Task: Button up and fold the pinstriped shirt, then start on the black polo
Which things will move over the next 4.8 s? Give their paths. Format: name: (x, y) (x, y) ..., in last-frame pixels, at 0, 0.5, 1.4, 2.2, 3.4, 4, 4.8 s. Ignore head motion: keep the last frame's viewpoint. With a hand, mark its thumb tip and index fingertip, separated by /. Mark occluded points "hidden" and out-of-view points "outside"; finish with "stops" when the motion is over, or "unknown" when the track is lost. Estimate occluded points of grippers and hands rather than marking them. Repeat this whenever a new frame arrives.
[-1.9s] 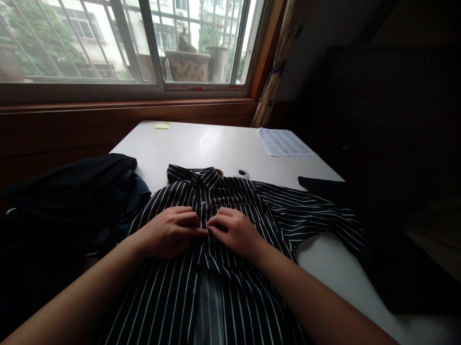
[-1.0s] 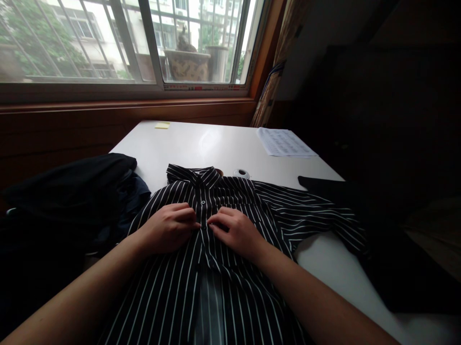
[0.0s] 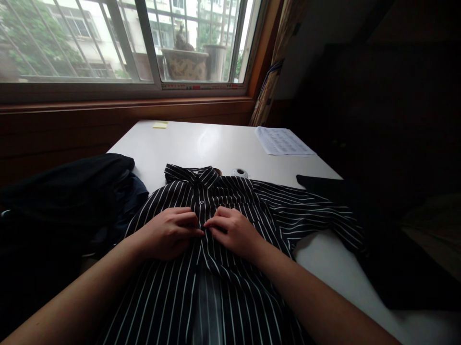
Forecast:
left hand: (189, 236)/(206, 236) (190, 231)/(201, 232) (190, 232)/(202, 233) (189, 228)/(199, 230) (190, 226)/(202, 226) (190, 226)/(206, 223) (189, 232)/(208, 232)

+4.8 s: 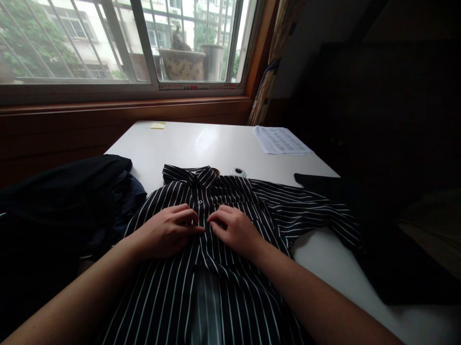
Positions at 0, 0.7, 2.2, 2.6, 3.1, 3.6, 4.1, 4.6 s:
left hand: (188, 233)/(206, 232) (187, 232)/(207, 230) (186, 219)/(201, 217) (186, 220)/(201, 217) (188, 234)/(196, 237) (194, 257)/(199, 253) (198, 252)/(196, 255) (204, 248)/(194, 258)
right hand: (212, 223)/(209, 225) (213, 223)/(210, 224) (214, 249)/(210, 247) (219, 240)/(214, 239) (222, 245)/(214, 234) (220, 245)/(216, 244) stops

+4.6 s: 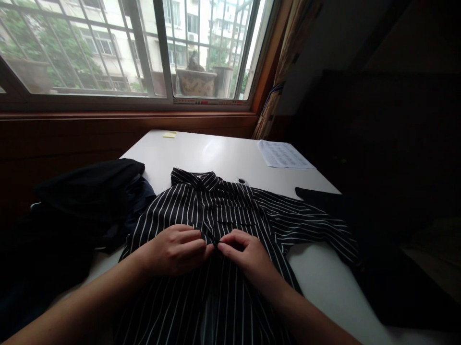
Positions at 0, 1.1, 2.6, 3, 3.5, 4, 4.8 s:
left hand: (206, 248)/(197, 257) (208, 251)/(203, 255) (206, 250)/(210, 244) (204, 250)/(210, 246) (204, 251)/(209, 248) (205, 253)/(210, 252) (207, 258)/(209, 254)

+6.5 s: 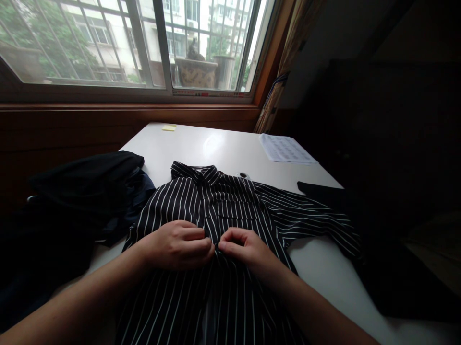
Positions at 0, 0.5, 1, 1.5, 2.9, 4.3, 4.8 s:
left hand: (208, 251)/(210, 248) (207, 251)/(208, 249) (207, 250)/(206, 249) (207, 251)/(205, 252) (194, 223)/(211, 213) (204, 244)/(210, 241) (204, 237)/(216, 236)
right hand: (219, 246)/(221, 250) (219, 246)/(221, 250) (219, 246)/(220, 250) (219, 246)/(220, 249) (211, 274)/(209, 235) (210, 288)/(212, 264) (216, 275)/(216, 275)

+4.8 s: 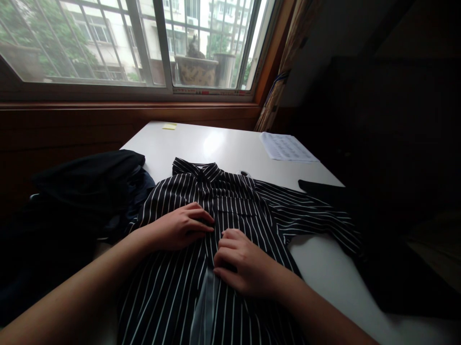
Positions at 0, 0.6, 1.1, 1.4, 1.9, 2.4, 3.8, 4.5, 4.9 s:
left hand: (205, 234)/(217, 233) (204, 235)/(216, 234) (206, 240)/(215, 233) (205, 239)/(214, 233) (207, 237)/(215, 232) (206, 230)/(216, 228) (206, 224)/(215, 222) stops
right hand: (217, 272)/(217, 272) (221, 273)/(223, 276) (217, 259)/(213, 254) (218, 257)/(211, 253) (218, 258)/(209, 253) (219, 257)/(208, 251) (217, 253)/(210, 239) (218, 251)/(204, 244) (217, 254)/(208, 255)

